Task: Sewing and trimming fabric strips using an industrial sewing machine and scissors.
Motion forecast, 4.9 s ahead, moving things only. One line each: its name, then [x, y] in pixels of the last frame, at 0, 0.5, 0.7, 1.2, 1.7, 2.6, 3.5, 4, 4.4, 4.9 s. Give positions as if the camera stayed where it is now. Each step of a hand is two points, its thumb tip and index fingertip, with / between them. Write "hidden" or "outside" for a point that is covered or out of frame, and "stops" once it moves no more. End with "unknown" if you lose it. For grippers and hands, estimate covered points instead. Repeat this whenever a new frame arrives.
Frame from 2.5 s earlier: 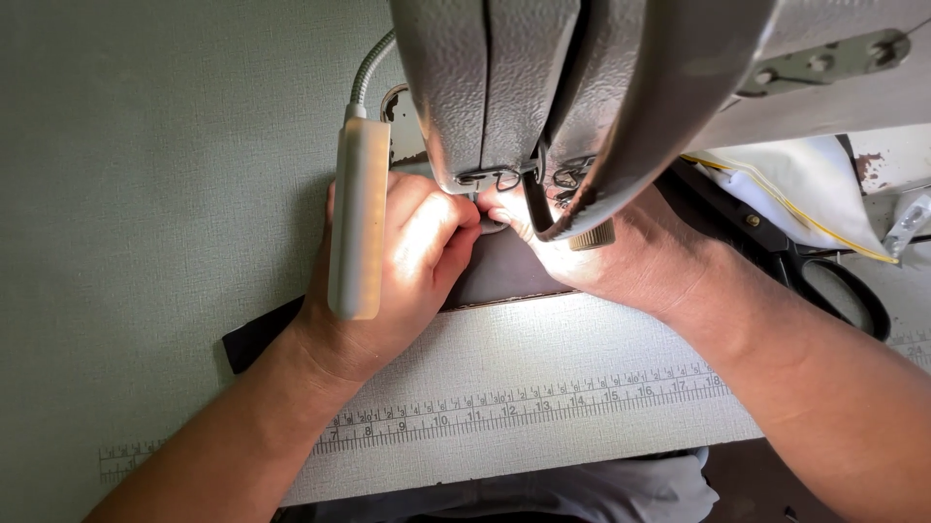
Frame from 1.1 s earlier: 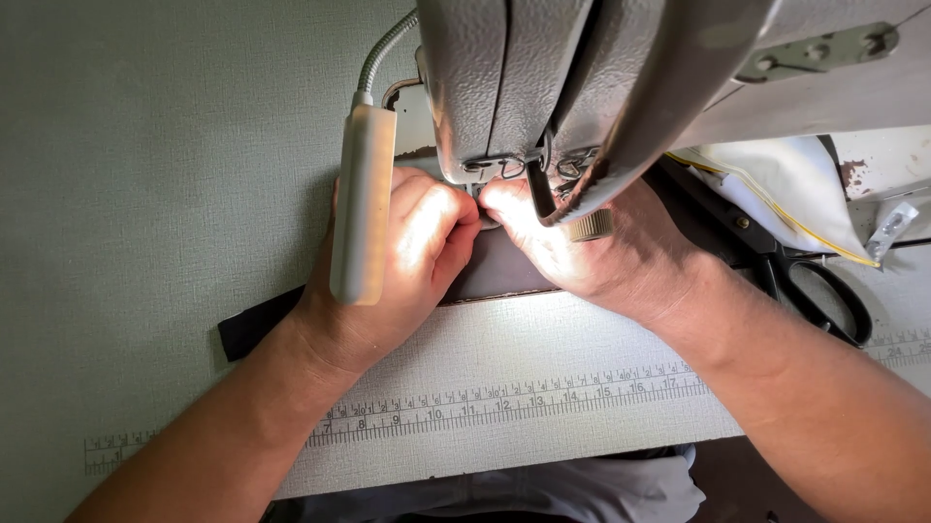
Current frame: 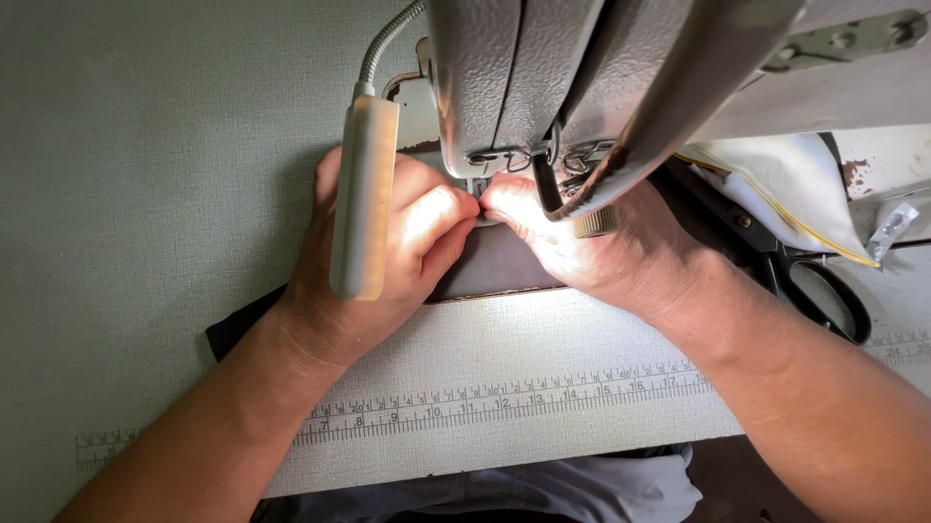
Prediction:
dark fabric strip: [244, 325] [241, 327] [239, 327] [229, 330] [222, 327] [214, 334] [224, 333] stops
left hand: [468, 207]/[467, 217] [475, 226]/[463, 234] [473, 226]/[462, 231] [477, 230]/[462, 233] [476, 232]/[455, 235] [457, 227]/[445, 245] [456, 228]/[443, 238] [461, 235]/[432, 247] [463, 241]/[444, 227] [455, 225]/[437, 198]
right hand: [486, 185]/[517, 211] [501, 210]/[495, 207] [500, 220]/[494, 208] [495, 226]/[484, 211] [503, 233]/[491, 212] [505, 230]/[491, 217] [500, 227]/[478, 213] [503, 224]/[480, 206] [502, 224]/[481, 201] [504, 223]/[486, 195]

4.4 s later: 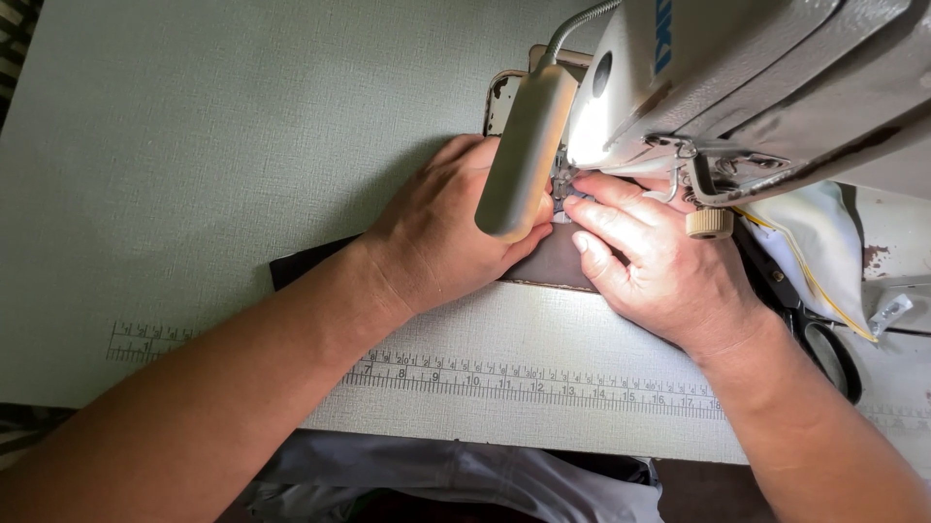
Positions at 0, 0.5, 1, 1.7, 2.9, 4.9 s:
dark fabric strip: [305, 263] [304, 262] [304, 262] [301, 263] [292, 257] [322, 252]
left hand: [540, 233]/[531, 215] [541, 216]/[532, 188] [544, 214]/[528, 224] [549, 206]/[528, 212] [544, 206]/[547, 198] [549, 53]/[583, 7]
right hand: [582, 226]/[568, 201] [584, 225]/[573, 197] [582, 227]/[575, 187] [584, 223]/[578, 185] [890, 339]/outside outside

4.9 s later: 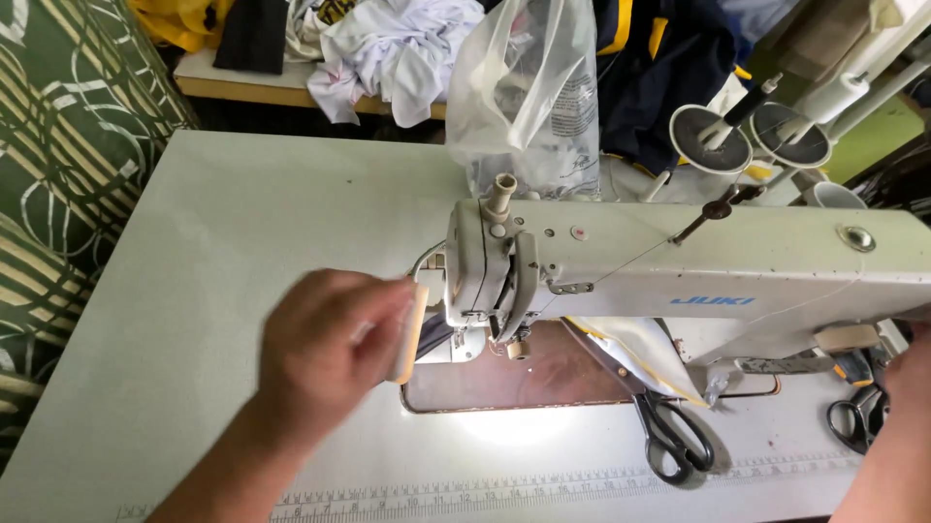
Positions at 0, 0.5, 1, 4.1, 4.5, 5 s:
dark fabric strip: [433, 334] [433, 334] [433, 334] [254, 394] [277, 425] [296, 430]
left hand: [393, 298]/[399, 283] [495, 277]/[485, 295] [477, 369]/[471, 382] [251, 284]/[260, 299] [270, 328]/[278, 295] [301, 371]/[275, 336]

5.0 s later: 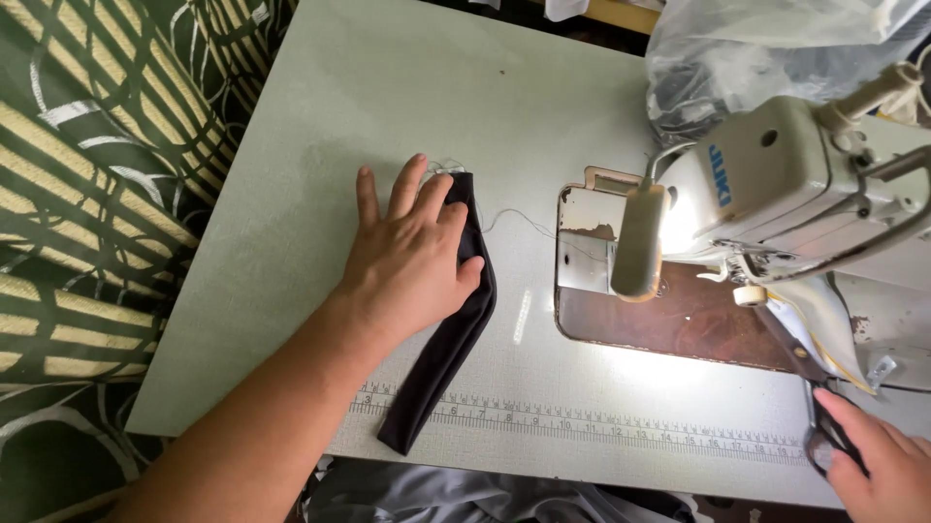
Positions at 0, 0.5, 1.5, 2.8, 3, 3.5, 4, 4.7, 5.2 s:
dark fabric strip: [463, 323] [464, 297] [459, 282] [463, 313] [463, 313] [468, 311] [465, 310] [469, 313] [465, 335]
large black-handled scissors: [807, 370] [730, 348] [508, 284] [556, 323] [555, 325] [556, 290] [560, 282] [703, 361] [796, 359]
left hand: [479, 264]/[453, 223] [468, 254]/[436, 192] [468, 249]/[432, 192] [452, 218]/[449, 218] [444, 206]/[441, 217] [458, 207]/[454, 207] [452, 205]/[449, 208] [423, 179]/[400, 206] [438, 336]/[436, 330]

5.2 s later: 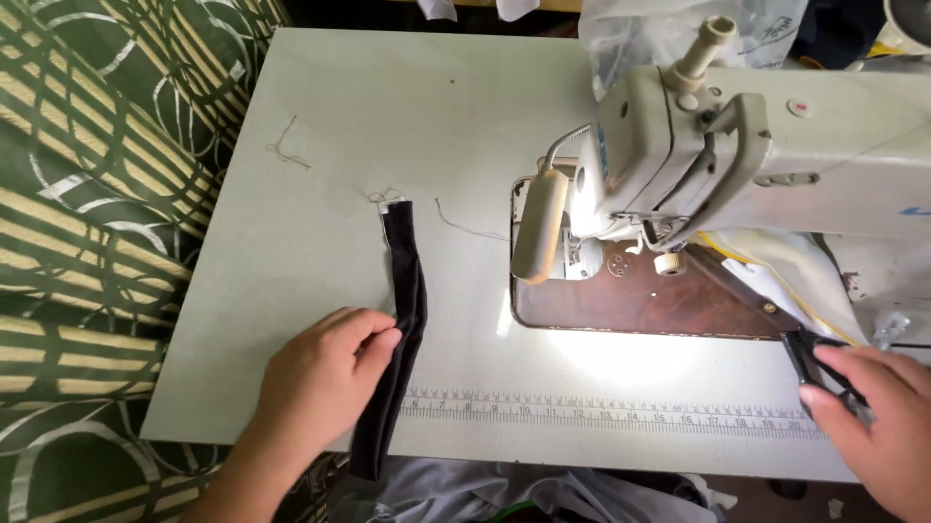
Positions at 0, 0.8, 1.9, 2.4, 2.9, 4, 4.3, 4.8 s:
dark fabric strip: [406, 331] [433, 491] [507, 340] [508, 335] [505, 327] [541, 340] [542, 359] [525, 350]
left hand: [390, 336]/[393, 331] [418, 428]/[443, 449] [509, 358]/[494, 357] [517, 348]/[506, 347] [508, 337]/[494, 340] [516, 336]/[540, 328] [520, 345]/[551, 346] [541, 372]/[528, 350]
right hand: [812, 385]/[823, 346] [497, 427]/[422, 391] [539, 328]/[528, 337] [536, 313]/[546, 340] [534, 356]/[521, 333] [547, 306]/[543, 344] [538, 334]/[540, 348] [545, 349]/[529, 357]

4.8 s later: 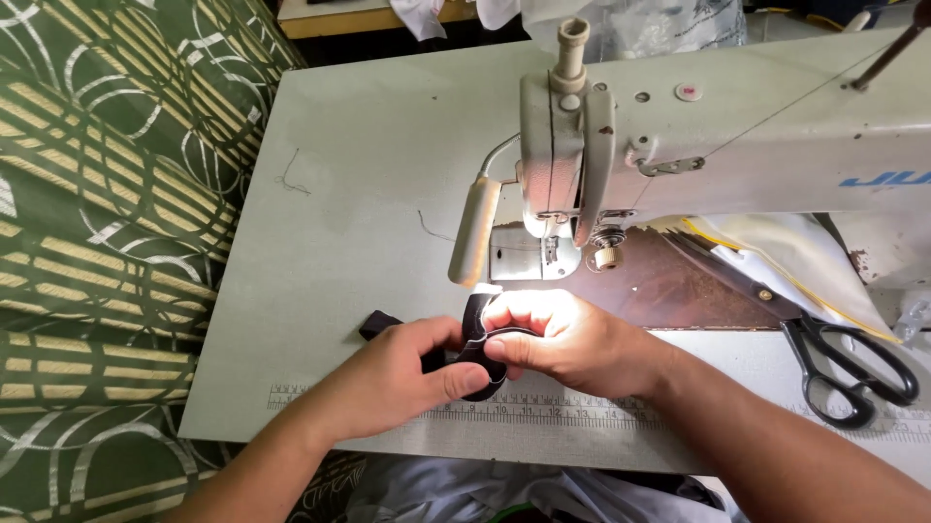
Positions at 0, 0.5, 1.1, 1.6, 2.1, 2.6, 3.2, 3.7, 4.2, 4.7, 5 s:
dark fabric strip: [473, 349] [470, 347] [502, 369] [560, 344] [552, 324] [539, 317] [541, 328] [531, 289] [529, 279] [533, 273] [529, 270]
left hand: [483, 370]/[484, 349] [477, 354]/[463, 351] [494, 382]/[459, 401] [546, 325]/[527, 318] [549, 356]/[533, 334] [555, 394]/[520, 389] [524, 399]/[517, 309] [491, 278]/[501, 204] [506, 210]/[513, 183] [534, 309]/[533, 253] [533, 319]/[531, 244]
right hand: [488, 347]/[478, 356] [491, 349]/[476, 357] [516, 366]/[507, 366] [592, 353]/[596, 310] [581, 378]/[573, 343] [576, 376]/[572, 340] [571, 376]/[565, 338] [549, 334]/[556, 296] [550, 332]/[555, 292] [549, 337]/[554, 290] [560, 334]/[553, 284]

